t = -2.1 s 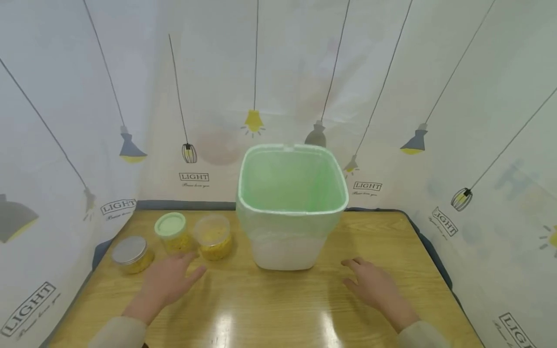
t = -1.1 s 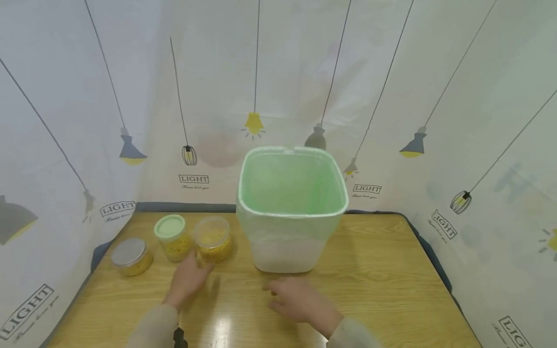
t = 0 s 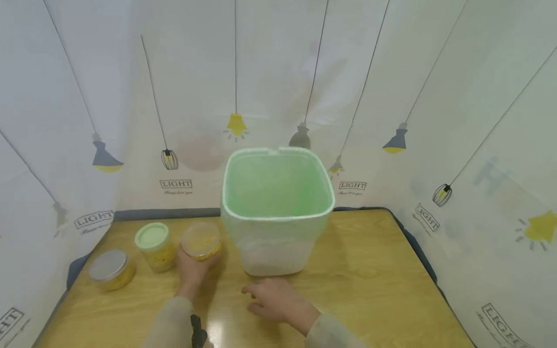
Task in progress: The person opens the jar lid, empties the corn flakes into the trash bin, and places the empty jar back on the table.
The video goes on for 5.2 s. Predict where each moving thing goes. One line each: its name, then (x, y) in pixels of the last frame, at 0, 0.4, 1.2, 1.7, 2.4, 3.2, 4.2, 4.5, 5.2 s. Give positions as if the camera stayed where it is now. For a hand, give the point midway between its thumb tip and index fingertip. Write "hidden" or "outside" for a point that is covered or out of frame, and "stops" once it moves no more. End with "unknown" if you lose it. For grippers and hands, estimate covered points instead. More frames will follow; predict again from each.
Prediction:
clear plastic jar of corn flakes: (203, 246) (201, 254) (223, 291) (245, 300) (259, 301) (260, 299) (260, 298) (261, 306) (259, 304)
clear round jar lid: (200, 239) (197, 247) (221, 283) (246, 292) (260, 293) (262, 292) (262, 289) (263, 297) (260, 295)
left hand: (207, 244) (203, 249) (225, 282) (250, 288) (268, 290) stops

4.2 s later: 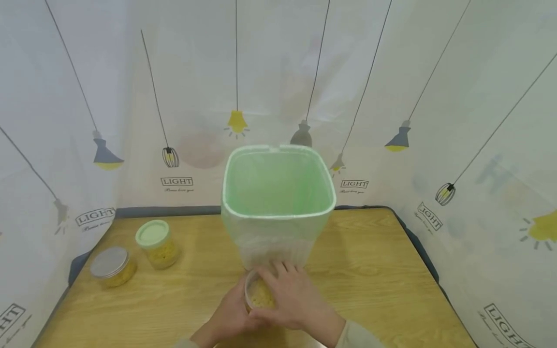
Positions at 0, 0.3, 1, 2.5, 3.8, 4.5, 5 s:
right hand: (254, 284) (252, 291) (248, 289) (253, 295) (251, 294) (253, 287) (253, 296)

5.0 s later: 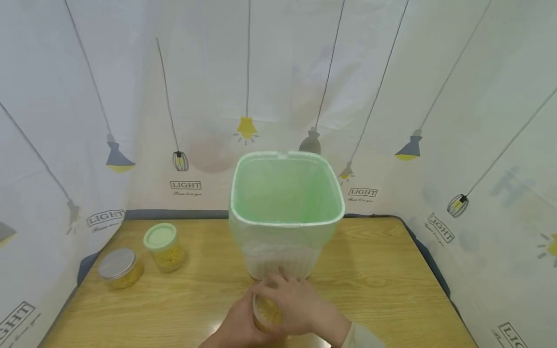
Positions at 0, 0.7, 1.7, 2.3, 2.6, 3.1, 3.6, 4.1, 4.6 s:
clear plastic jar of corn flakes: (267, 314) (266, 313) (265, 311) (267, 307) (269, 304) (274, 305) (277, 306) (282, 306) (284, 305)
clear round jar lid: (269, 305) (267, 304) (267, 302) (279, 294) (293, 289) (328, 284) (359, 277) (385, 271) (393, 267)
right hand: (258, 303) (255, 302) (255, 301) (267, 289) (283, 284) (317, 277) (347, 269) (375, 260) (390, 259)

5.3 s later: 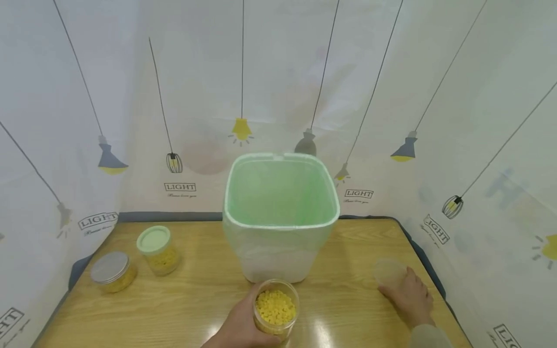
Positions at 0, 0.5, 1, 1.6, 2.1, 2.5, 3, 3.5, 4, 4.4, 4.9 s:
clear plastic jar of corn flakes: (276, 308) (273, 308) (254, 304) (217, 284) (194, 239) (184, 210) (190, 184) (210, 175) (221, 174) (231, 172) (236, 172)
left hand: (278, 301) (276, 301) (259, 297) (222, 278) (200, 237) (190, 209) (197, 186) (218, 177) (225, 175) (229, 171) (233, 170)
right hand: (389, 271) (388, 267) (373, 250) (353, 224) (339, 201) (340, 193) (333, 202) (324, 208) stops

